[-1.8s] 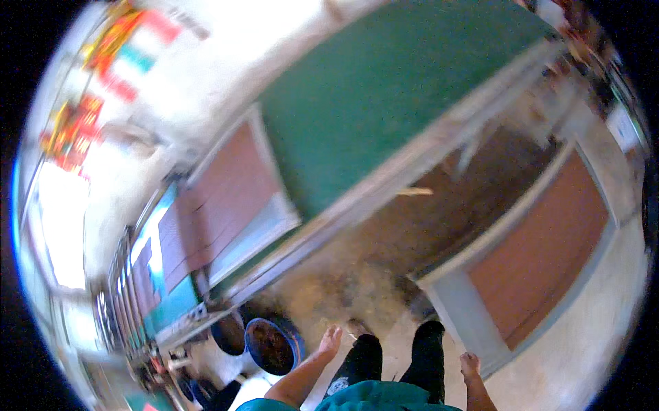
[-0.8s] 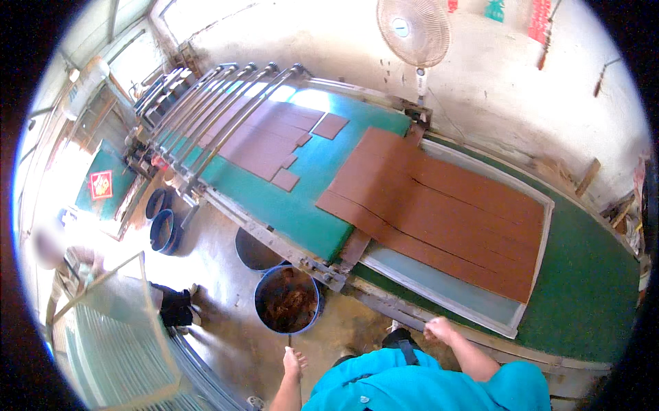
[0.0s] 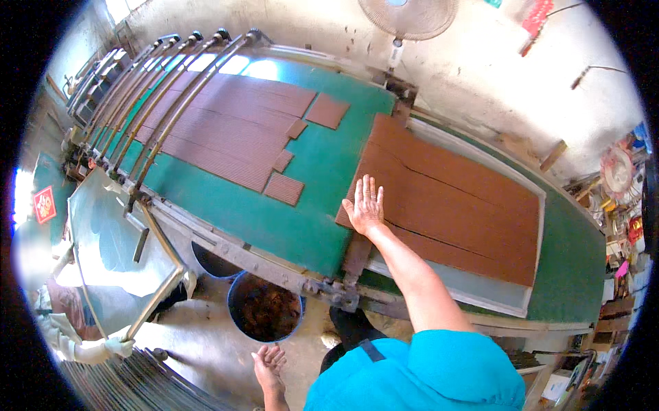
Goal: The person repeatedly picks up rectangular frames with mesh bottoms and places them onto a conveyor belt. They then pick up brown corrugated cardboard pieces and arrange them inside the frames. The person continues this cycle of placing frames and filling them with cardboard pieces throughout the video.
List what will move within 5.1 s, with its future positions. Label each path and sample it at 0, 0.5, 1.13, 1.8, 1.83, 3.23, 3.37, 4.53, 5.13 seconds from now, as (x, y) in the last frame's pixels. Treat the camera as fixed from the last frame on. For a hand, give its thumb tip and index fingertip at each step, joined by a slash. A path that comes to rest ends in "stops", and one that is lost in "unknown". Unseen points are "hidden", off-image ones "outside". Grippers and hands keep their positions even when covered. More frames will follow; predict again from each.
gray-framed mesh tray with brown ribbed sheet: (456, 216) (456, 216) (456, 216) (456, 216) (456, 216) (503, 221) (505, 225) (547, 337) outside
bunch of brown ribbed scraps: (304, 149) (304, 149) (350, 130) (252, 314) (252, 319) hidden hidden hidden hidden
left hand: (252, 354)/(266, 346) (261, 236)/(272, 237) (318, 196)/(316, 201) (234, 323)/(220, 313) (233, 324)/(217, 315) (445, 146)/(438, 130) (451, 137)/(444, 123) (509, 214)/(488, 217) (537, 328)/(522, 324)
right hand: (346, 200)/(362, 179) (297, 152)/(300, 133) (354, 115)/(363, 115) (261, 329)/(248, 310) (263, 329)/(255, 314) (427, 300)/(417, 301) (422, 300)/(413, 304) (484, 410)/(473, 406) outside

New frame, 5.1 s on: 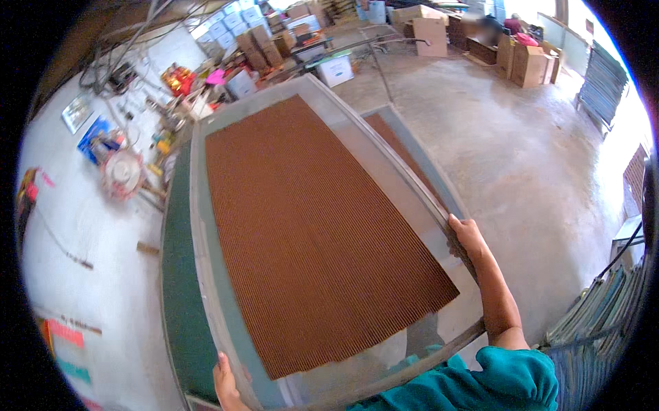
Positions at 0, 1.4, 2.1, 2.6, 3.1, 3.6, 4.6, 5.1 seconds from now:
gray-framed mesh tray with brown ribbed sheet: (314, 241) (380, 186) stops
left hand: (220, 353)/(235, 359) (356, 290)/(353, 298) outside/(423, 410) outside outside outside outside outside
right hand: (451, 216)/(450, 236) (478, 227)/(479, 224) (399, 294)/(401, 294) (329, 402)/(330, 399) outside outside outside outside

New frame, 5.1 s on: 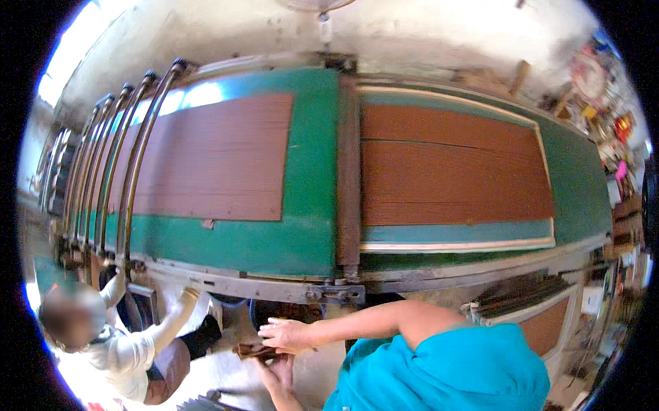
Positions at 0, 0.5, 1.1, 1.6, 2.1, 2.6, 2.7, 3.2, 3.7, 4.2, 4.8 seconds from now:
tan-framed mesh tray with brown ribbed sheet: (453, 170) (453, 170) (453, 170) (504, 169) (548, 188) (568, 258) (573, 283) (576, 336) (578, 361) (564, 348) (559, 338)
left hand: (252, 357)/(265, 343) (307, 291)/(307, 283) (400, 102)/(390, 92) (418, 90)/(402, 88) (478, 101)/(463, 103) (492, 142)/(479, 147) (489, 154)/(477, 161) (557, 234)/(547, 237) (559, 284)/(552, 286) (521, 292)/(512, 290) (494, 306)/(487, 303)
right hand: (276, 350)/(262, 342) (430, 284)/(427, 284) (408, 262)/(398, 268) (452, 258)/(445, 269) (516, 271)/(507, 272) (536, 327)/(529, 326) (532, 348)/(525, 347) (532, 377)/(524, 375) (529, 395)/(524, 396) (505, 386)/(497, 389) (479, 387)/(476, 389)

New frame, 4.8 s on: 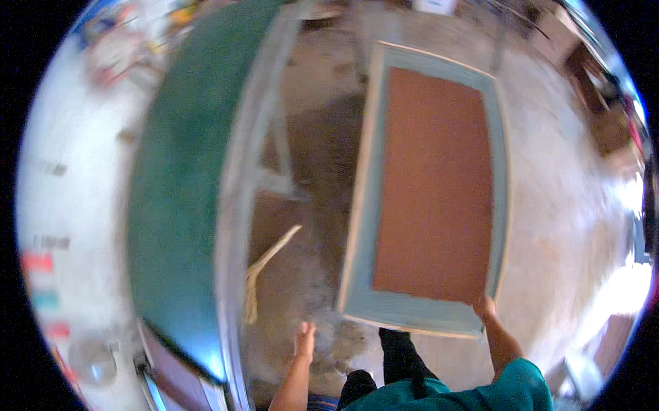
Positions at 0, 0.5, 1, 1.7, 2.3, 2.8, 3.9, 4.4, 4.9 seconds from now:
left hand: (311, 324)/(310, 324) outside outside outside outside outside outside outside outside
right hand: (471, 301)/(474, 298) (370, 338)/(373, 337) (280, 365)/(285, 365) (249, 393)/(252, 391) (232, 394)/(233, 389) outside (162, 396)/(162, 389) outside outside

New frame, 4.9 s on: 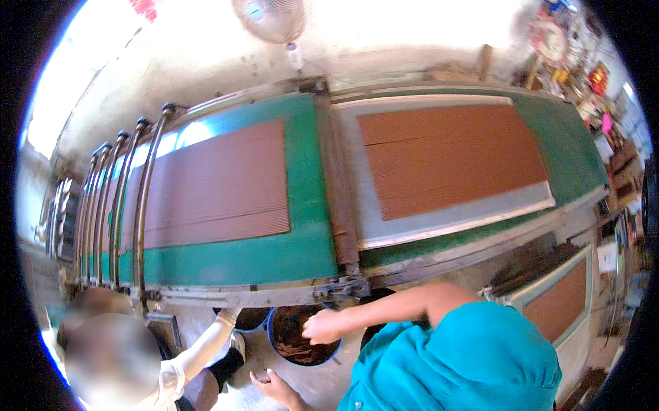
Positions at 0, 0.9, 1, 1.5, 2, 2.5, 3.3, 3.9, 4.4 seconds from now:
white-framed mesh tray with brown ribbed sheet: (443, 164) (443, 164) (448, 171) (474, 168) (507, 180) (543, 221) (578, 312) (568, 311) (555, 306)
left hand: (270, 371)/(250, 371) (359, 109)/(354, 97) (352, 105)/(347, 100) (409, 106)/(399, 109) (453, 116)/(442, 122) (479, 158)/(472, 165) (569, 248)/(562, 251) (531, 276)/(521, 274) (513, 292)/(504, 286)
right hand: (316, 341)/(317, 333) (412, 255)/(401, 270) (411, 250)/(399, 262) (478, 242)/(474, 253) (547, 264)/(535, 269) (565, 319)/(555, 319) (564, 372)/(557, 373) (534, 372)/(524, 376) (519, 366)/(517, 368)

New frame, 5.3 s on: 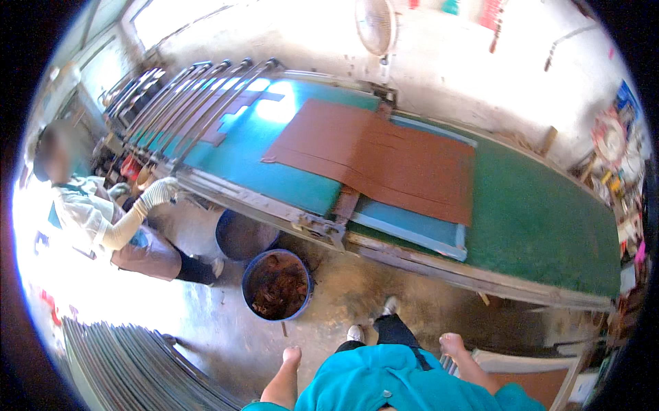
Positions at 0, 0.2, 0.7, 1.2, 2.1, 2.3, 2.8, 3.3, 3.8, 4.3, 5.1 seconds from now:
small curled brown scrap: (269, 160) (269, 160) (269, 160) (282, 159) (232, 227) hidden hidden hidden hidden hidden hidden
short brown ribbed strip: hidden (279, 92) (279, 92) (279, 92) (279, 92) (279, 92) (279, 92) (323, 87) (292, 136) (296, 151) hidden
left hand: (300, 346)/(299, 352) (295, 353)/(298, 357) (284, 328)/(282, 331) (311, 353)/(313, 355) (288, 327)/(288, 327) (280, 313)/(280, 314) (264, 203)/(261, 204) (280, 176)/(273, 184) (291, 190)/(286, 194) (269, 222)/(270, 223) (272, 240)/(272, 238)
right hand: (440, 339)/(439, 343) (415, 288)/(416, 286) (302, 176)/(304, 177) (288, 175)/(289, 175) (238, 238)/(242, 238) (300, 220)/(302, 219) (339, 148)/(343, 146) (337, 118)/(345, 113) (305, 164)/(306, 160) (315, 194)/(312, 190) (358, 252)/(360, 252)

